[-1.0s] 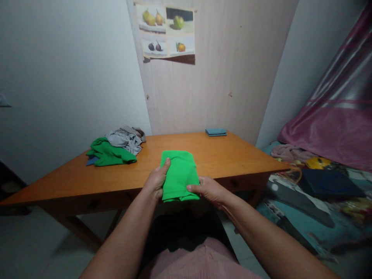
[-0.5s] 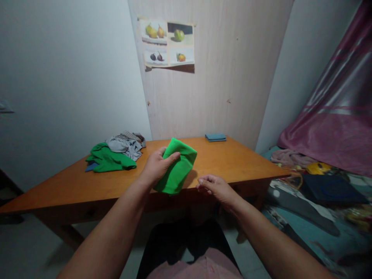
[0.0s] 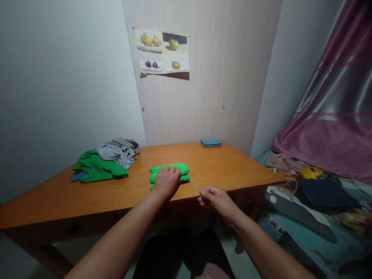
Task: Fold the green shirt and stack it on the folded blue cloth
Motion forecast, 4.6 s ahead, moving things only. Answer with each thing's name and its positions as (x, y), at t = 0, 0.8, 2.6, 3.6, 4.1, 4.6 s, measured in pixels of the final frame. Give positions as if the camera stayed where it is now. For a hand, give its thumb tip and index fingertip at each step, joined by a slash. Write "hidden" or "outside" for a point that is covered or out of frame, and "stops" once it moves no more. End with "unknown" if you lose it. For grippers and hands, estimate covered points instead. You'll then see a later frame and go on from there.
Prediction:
left hand: (180, 178)/(178, 174) (159, 175)/(160, 172) (150, 171)/(152, 167) (156, 177)/(156, 171) (157, 177)/(156, 173) unknown
right hand: (201, 190)/(202, 196) (193, 175)/(195, 179) (167, 178)/(173, 170) stops

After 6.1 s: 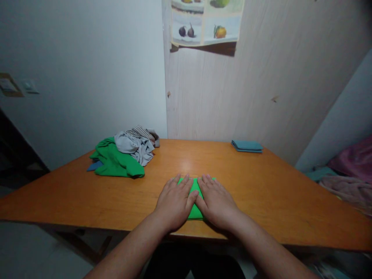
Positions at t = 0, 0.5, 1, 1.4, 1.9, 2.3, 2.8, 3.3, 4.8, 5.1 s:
folded bright green shirt: (195, 197) (196, 197) (198, 194) (197, 194) (195, 194) (194, 192) (197, 195) (203, 217) (212, 191) (222, 198)
left hand: (197, 195)/(195, 182) (196, 193)/(192, 180) (197, 191)/(193, 177) (210, 190)/(205, 174) (209, 195)/(204, 180) (205, 194)/(202, 181) (209, 197)/(205, 183) (220, 230)/(218, 204) (195, 179)/(208, 172) (204, 188)/(209, 177)
right hand: (194, 194)/(198, 180) (198, 194)/(203, 180) (227, 202)/(225, 189) (241, 204)/(232, 195) (235, 196)/(224, 190) (204, 182)/(203, 175) (227, 183)/(216, 187) (243, 243)/(222, 254) outside/(203, 220) (241, 229)/(224, 204)

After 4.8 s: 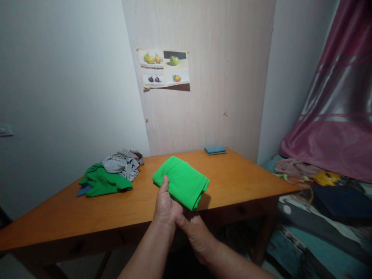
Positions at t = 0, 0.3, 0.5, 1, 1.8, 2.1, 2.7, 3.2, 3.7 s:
folded bright green shirt: (181, 181) (186, 183) (196, 186) (200, 190) (203, 186) (209, 180) (223, 145) (218, 143) (216, 145)
left hand: (168, 175)/(178, 171) (174, 179)/(178, 173) (162, 180)/(181, 180) (185, 186)/(185, 180) (185, 183)/(185, 179) (184, 175)/(184, 176) (192, 173)/(191, 173) (192, 175)/(191, 173) (192, 176)/(191, 174)
right hand: (179, 216)/(174, 197) (195, 195)/(190, 188) (210, 191)/(206, 184) (205, 194)/(203, 186) (210, 185)/(208, 181) (215, 178)/(213, 175) (226, 145)/(225, 143) (220, 142)/(219, 141) (218, 143)/(217, 142)

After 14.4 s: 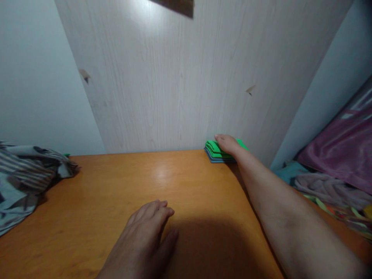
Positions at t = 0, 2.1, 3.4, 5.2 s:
left hand: (170, 230)/(173, 215) (173, 230)/(173, 214) (173, 229)/(174, 217) (168, 210)/(166, 194)

